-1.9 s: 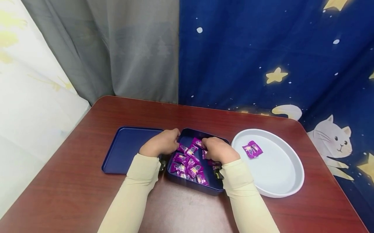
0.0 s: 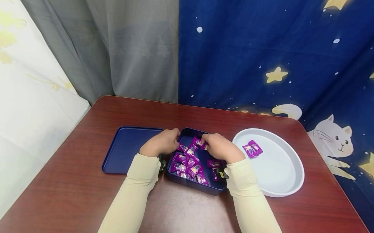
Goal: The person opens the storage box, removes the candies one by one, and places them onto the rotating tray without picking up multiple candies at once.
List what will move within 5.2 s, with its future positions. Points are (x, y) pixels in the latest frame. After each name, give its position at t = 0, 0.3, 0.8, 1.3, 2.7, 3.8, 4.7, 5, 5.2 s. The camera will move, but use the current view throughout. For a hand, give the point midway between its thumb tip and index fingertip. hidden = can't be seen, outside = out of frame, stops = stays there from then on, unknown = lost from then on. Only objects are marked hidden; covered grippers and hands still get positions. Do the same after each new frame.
purple wrapped candy: (206, 146) (209, 144) (214, 142) (224, 137) (250, 142) (248, 148) hidden hidden hidden
right hand: (201, 145) (204, 143) (210, 141) (220, 136) (249, 142) (245, 138) (225, 134) (217, 135) (213, 136)

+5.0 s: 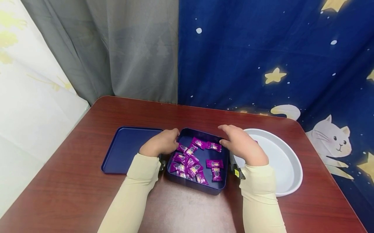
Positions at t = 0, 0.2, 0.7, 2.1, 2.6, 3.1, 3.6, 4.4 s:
purple wrapped candy: (214, 146) (214, 146) (214, 146) (207, 146) (207, 149) (207, 150) (205, 147) (212, 143)
right hand: (217, 135) (212, 136) (201, 141) (201, 147) (203, 151) (204, 151) (203, 147) (211, 141)

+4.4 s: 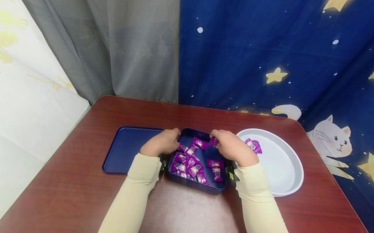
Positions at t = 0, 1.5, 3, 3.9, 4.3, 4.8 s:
purple wrapped candy: (213, 142) (246, 139) (247, 142) stops
right hand: (211, 141) (245, 139) (249, 141) (235, 134) (218, 136) (205, 140)

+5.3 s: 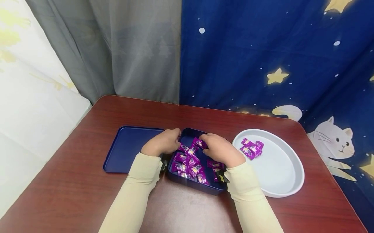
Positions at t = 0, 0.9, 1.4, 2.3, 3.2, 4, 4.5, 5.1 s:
purple wrapped candy: (199, 143) (201, 150) (203, 153) (208, 150) (221, 144) (245, 141) (253, 144) (261, 148)
right hand: (198, 145) (199, 153) (202, 154) (205, 151) (218, 145) (241, 144) (251, 146) (254, 149)

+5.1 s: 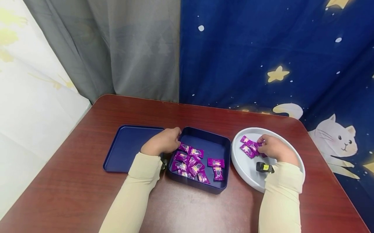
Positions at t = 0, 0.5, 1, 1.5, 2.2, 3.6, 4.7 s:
purple wrapped candy: (262, 146) (264, 157) stops
purple wrapped candy: (196, 153) (196, 153) (196, 153) (196, 153) (196, 153) (193, 150) (220, 135)
right hand: (254, 148) (254, 142) (242, 128) (221, 128) (198, 140) (190, 149) (216, 134)

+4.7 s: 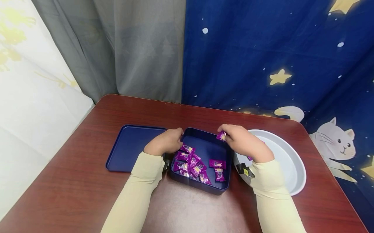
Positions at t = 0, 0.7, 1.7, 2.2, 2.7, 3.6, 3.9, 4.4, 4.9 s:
purple wrapped candy: (222, 137) (247, 138) (259, 147) (259, 149) (258, 150) stops
right hand: (218, 135) (244, 136) (256, 147) (256, 148) (256, 148) (255, 144) (248, 143) (227, 143) (199, 146)

